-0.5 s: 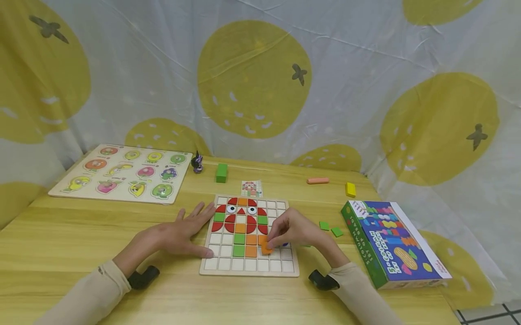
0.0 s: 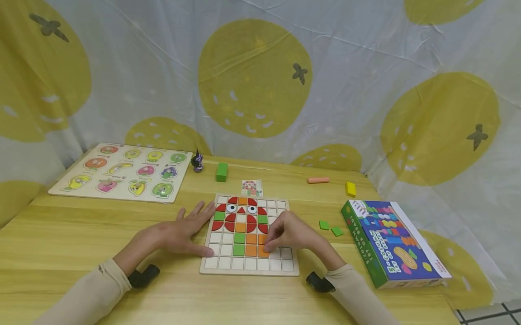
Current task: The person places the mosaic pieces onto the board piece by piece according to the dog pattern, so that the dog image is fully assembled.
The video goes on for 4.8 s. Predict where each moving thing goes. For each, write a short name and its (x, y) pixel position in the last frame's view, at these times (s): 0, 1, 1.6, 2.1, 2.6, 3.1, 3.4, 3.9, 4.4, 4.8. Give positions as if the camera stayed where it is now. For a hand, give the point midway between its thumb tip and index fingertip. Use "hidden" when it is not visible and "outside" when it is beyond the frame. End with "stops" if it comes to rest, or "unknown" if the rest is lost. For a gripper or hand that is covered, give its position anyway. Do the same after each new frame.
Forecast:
green square tile: hidden (305, 242) (305, 242) (304, 240) (304, 240) (298, 238) (284, 246) (275, 252) stops
right hand: (260, 250) (269, 240) (304, 222) (300, 238) (300, 241) (294, 236) (280, 242) (269, 249) (271, 246) (300, 222)

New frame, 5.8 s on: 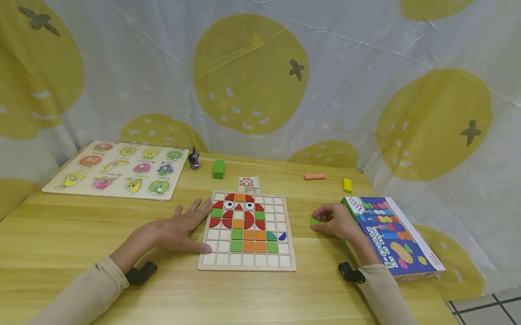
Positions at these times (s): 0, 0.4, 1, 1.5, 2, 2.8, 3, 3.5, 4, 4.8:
green square tile: (314, 222) (312, 223) (306, 221) (254, 249) (236, 259) stops
green square tile: (332, 228) (332, 228) (332, 228) (332, 228) (332, 228) (332, 228) (332, 228) (332, 228) (317, 227) (312, 224)
right hand: (307, 222) (305, 223) (300, 224) (249, 247) (230, 258) (234, 253) (257, 240) (310, 225) stops

